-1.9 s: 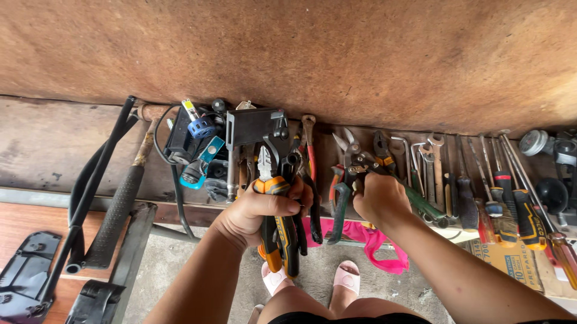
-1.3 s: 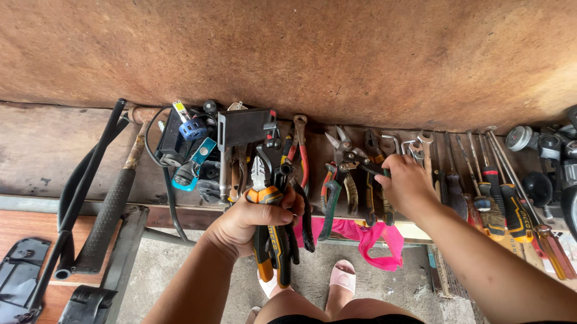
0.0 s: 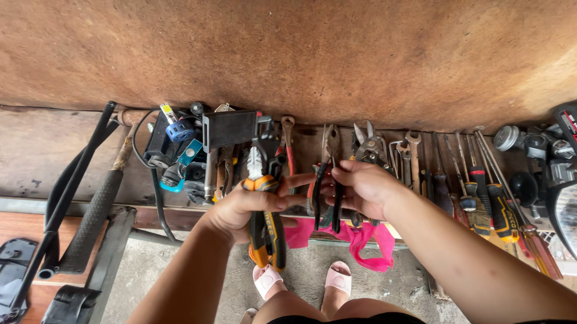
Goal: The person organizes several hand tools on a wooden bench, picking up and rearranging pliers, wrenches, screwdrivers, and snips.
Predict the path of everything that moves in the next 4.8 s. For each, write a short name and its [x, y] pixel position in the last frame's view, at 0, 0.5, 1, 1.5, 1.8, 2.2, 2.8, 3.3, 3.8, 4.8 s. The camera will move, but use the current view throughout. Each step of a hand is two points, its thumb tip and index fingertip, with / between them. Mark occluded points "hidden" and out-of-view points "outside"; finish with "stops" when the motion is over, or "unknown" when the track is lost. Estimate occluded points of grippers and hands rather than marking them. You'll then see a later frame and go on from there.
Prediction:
orange and black cutting pliers: [261, 196] [253, 202] [256, 198] [259, 184] [264, 181] [292, 183] [315, 194] [322, 190] [308, 183] [234, 210]
curved black metal lever: [270, 159] [256, 167] [259, 165] [278, 165] [281, 165] [299, 158] [311, 161] [323, 162] [330, 162] [201, 160]
left hand: [275, 208]/[306, 180] [272, 204]/[281, 193] [276, 197]/[285, 179] [269, 169]/[288, 151] [283, 170]/[293, 163] [313, 184]/[319, 168] [335, 191]/[333, 177] [344, 186]/[344, 167] [329, 173]/[333, 169] [233, 196]/[244, 183]
right hand: [335, 172]/[326, 172] [323, 161]/[324, 160] [323, 171]/[336, 158] [291, 187]/[293, 182] [305, 180]/[310, 182] [404, 184]/[410, 180] [416, 195]/[419, 177] [416, 171]/[410, 162] [334, 177]/[330, 171] [167, 117]/[173, 107]

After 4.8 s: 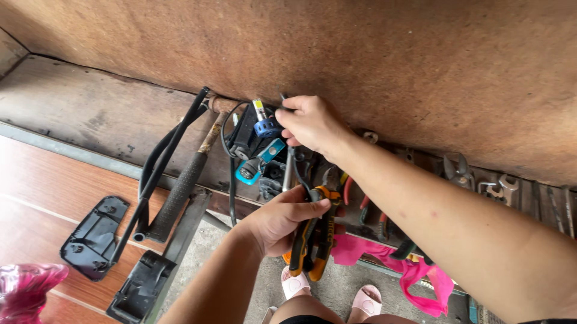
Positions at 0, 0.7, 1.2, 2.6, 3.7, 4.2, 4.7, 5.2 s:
orange and black cutting pliers: [322, 216] [355, 215] [357, 232] [316, 211] [412, 196] [432, 197] [414, 193] [400, 187]
curved black metal lever: [294, 157] [362, 170] [373, 154] [282, 147] [290, 145] stops
red-handled end nippers: [359, 176] [359, 176] [359, 176] [359, 176] [400, 161] [410, 163] [445, 161] [445, 161]
left hand: [329, 203]/[333, 192] [380, 210]/[375, 197] [369, 242]/[372, 211] [329, 218]/[338, 197] [382, 176]/[382, 176] [349, 184]/[349, 168] [361, 185]/[363, 172] [349, 184]/[349, 180]
right hand: [277, 111]/[280, 102] [360, 160]/[359, 157] [378, 121]/[372, 112] [289, 111]/[308, 107] [401, 210]/[401, 205] [425, 210]/[434, 219] [409, 208]/[417, 212] [395, 200]/[407, 199]

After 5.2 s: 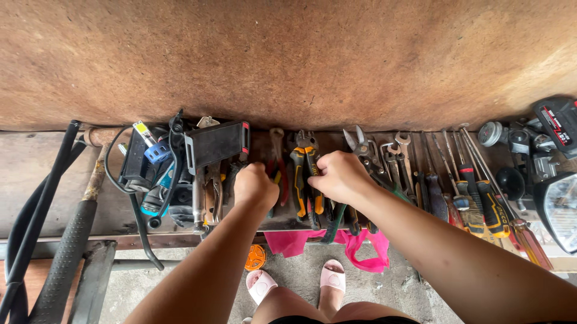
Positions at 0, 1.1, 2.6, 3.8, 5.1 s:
orange and black cutting pliers: [306, 171] [292, 169] stops
black-handled combination pliers: [315, 178] [315, 178] [315, 178] [315, 178] [322, 166]
red-handled end nippers: [279, 164] [279, 164] [279, 164] [334, 153] [288, 199]
left hand: [267, 180]/[266, 175] [253, 179]/[253, 166] [266, 197]/[254, 165] [265, 199]/[266, 166] [280, 160]/[298, 169]
right hand: [309, 182]/[321, 176] [297, 182]/[311, 164] [278, 218]/[276, 189] [349, 171]/[341, 175] [325, 183]/[341, 173]

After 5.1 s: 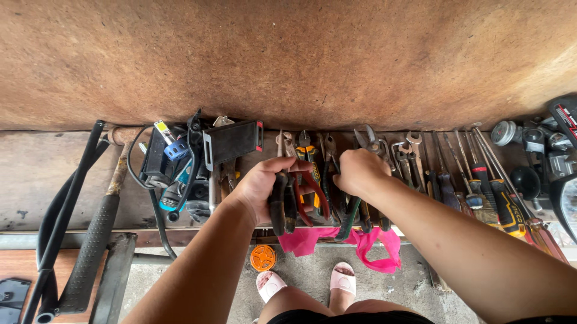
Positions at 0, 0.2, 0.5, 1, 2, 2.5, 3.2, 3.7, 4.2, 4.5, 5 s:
green-handled tin snips: [372, 153] [372, 153] [372, 153] [372, 153] [372, 153] [372, 153] [372, 153] [372, 153] [372, 153] [372, 153] [373, 167]
black-handled combination pliers: [331, 165] [331, 165] [346, 165] [339, 167] [335, 165] stops
red-handled end nippers: [301, 180] [303, 179] [301, 169] [290, 155] [276, 180] [250, 172] [266, 175] [279, 168] [273, 170] [276, 171] [287, 165]
dark green-handled long-nose pliers: [282, 184] [285, 182] [293, 178] [307, 171] [321, 183] [284, 178] [293, 189] [293, 189] hidden hidden hidden
left hand: [290, 158]/[307, 167] [287, 152]/[306, 163] [291, 147]/[303, 154] [303, 144]/[316, 152] [271, 181]/[280, 171] [249, 173]/[255, 157] [259, 176]/[254, 164] [272, 181]/[264, 163] [266, 184]/[258, 165] [264, 181]/[260, 165] [331, 187]/[323, 154]
right hand: [333, 181]/[349, 172] [335, 172]/[344, 164] [347, 168]/[338, 162] [325, 183]/[325, 181] [330, 184]/[350, 168] [272, 180]/[283, 158] [290, 169]/[281, 165] [318, 175]/[314, 175] [321, 179]/[317, 179] [328, 181]/[323, 181] [408, 210]/[420, 192]

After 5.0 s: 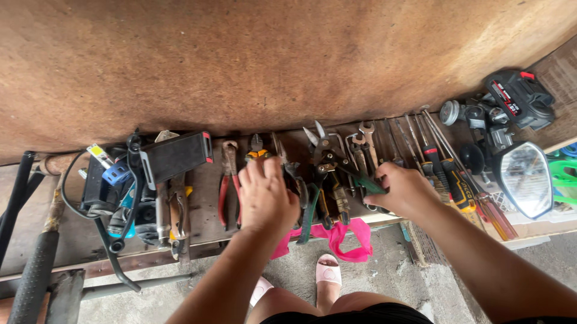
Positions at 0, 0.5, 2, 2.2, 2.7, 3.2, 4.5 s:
green-handled tin snips: [327, 165] [331, 164] [312, 171] [314, 169] [315, 169] [321, 169] [326, 175]
left hand: [287, 192]/[274, 160] [317, 201]/[312, 176] [298, 186]/[289, 171] [296, 188]/[285, 173] [298, 174]/[278, 191] [298, 164]/[314, 183] [318, 181]/[330, 174]
right hand: [369, 201]/[379, 180] [370, 186]/[381, 185] [347, 193]/[358, 202] [348, 195]/[356, 195] [362, 189]/[377, 197] [343, 195]/[366, 218] [344, 196]/[355, 210]

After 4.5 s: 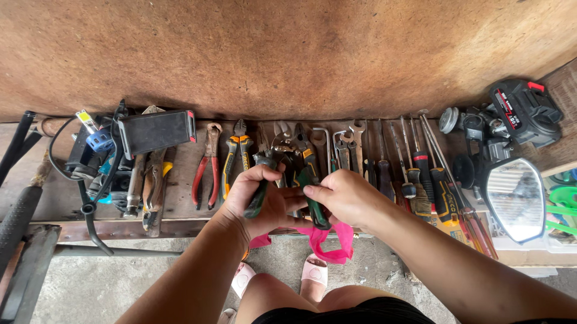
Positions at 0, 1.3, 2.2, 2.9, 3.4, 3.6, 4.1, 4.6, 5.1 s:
green-handled tin snips: [284, 167] [302, 160] [299, 160] [296, 156] [298, 157] [297, 158] [306, 170] [303, 167] [299, 167]
left hand: [277, 172]/[293, 167] [296, 196]/[322, 185] [307, 195]/[319, 181] [302, 199]/[318, 176] [301, 201]/[319, 180] [299, 204]/[316, 184] [323, 190]/[321, 201] [295, 196]/[272, 184] [278, 186]/[266, 169]
right hand: [307, 192]/[319, 209] [310, 157]/[317, 151] [305, 160]/[310, 147] [309, 151]/[308, 137] [312, 150]/[311, 141] [314, 151]/[312, 140] [310, 176]/[309, 181] [303, 180]/[319, 170] [303, 199]/[315, 179]

